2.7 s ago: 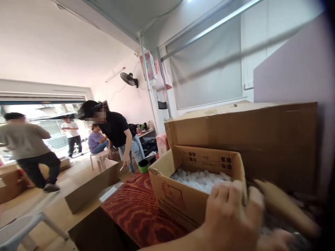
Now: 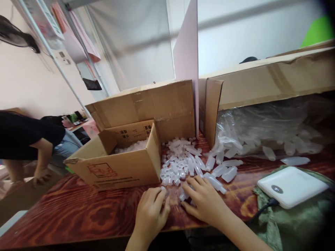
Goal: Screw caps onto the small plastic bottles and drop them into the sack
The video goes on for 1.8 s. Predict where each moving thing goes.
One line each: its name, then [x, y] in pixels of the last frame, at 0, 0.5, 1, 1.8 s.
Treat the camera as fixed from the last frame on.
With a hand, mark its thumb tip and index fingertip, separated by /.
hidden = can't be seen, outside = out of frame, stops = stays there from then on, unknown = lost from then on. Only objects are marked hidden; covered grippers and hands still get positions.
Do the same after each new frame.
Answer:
pair of small plastic bottles: hidden hidden [127, 227] [136, 212]

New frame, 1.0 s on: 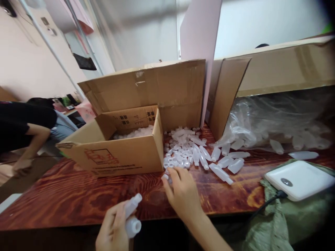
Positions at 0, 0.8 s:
pair of small plastic bottles: [131, 216] [140, 200]
left hand: [121, 204]/[122, 203] [133, 196]/[138, 193]
right hand: [166, 180]/[165, 172] [165, 184]/[161, 183]

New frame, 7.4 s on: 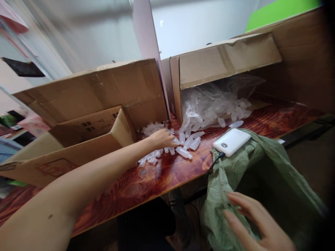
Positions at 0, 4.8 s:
left hand: [168, 144]/[173, 146] [199, 206]/[191, 207]

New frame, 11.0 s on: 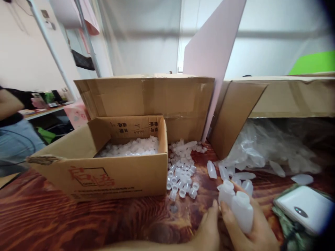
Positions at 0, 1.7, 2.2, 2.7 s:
bunch of small plastic bottles: [236, 206] [228, 236] hidden hidden
left hand: [214, 196]/[230, 213] [223, 202]/[222, 216] unknown
right hand: [226, 202]/[229, 185] [242, 241]/[235, 217] [193, 194]/[187, 186] [189, 193]/[191, 196]

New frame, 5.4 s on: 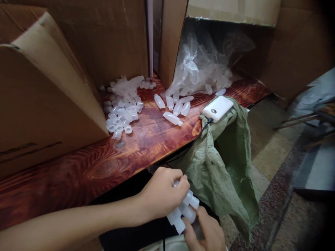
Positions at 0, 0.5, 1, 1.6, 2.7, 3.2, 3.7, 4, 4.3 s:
small translucent plastic bottle: [187, 211] [194, 200] [236, 148] hidden hidden hidden hidden hidden hidden
small translucent plastic bottle: [187, 197] [186, 191] [185, 184] [187, 182] [192, 200] [194, 206] [258, 157] hidden hidden
small translucent plastic bottle: [175, 218] [179, 218] [176, 201] [176, 202] [172, 217] [181, 222] [179, 206] [180, 191] [183, 185]
translucent bottle cap: hidden hidden hidden [202, 194] [202, 208] [202, 212] hidden hidden hidden
translucent bottle cap: hidden hidden hidden [220, 212] hidden hidden hidden [242, 196] [204, 191]
left hand: [187, 178]/[178, 193] [188, 171]/[174, 186] [186, 163]/[171, 179] [189, 169]/[180, 182] [189, 177]/[178, 189] [191, 189]/[182, 201] [185, 165]/[181, 183] [188, 164]/[183, 182] [190, 168]/[180, 182]

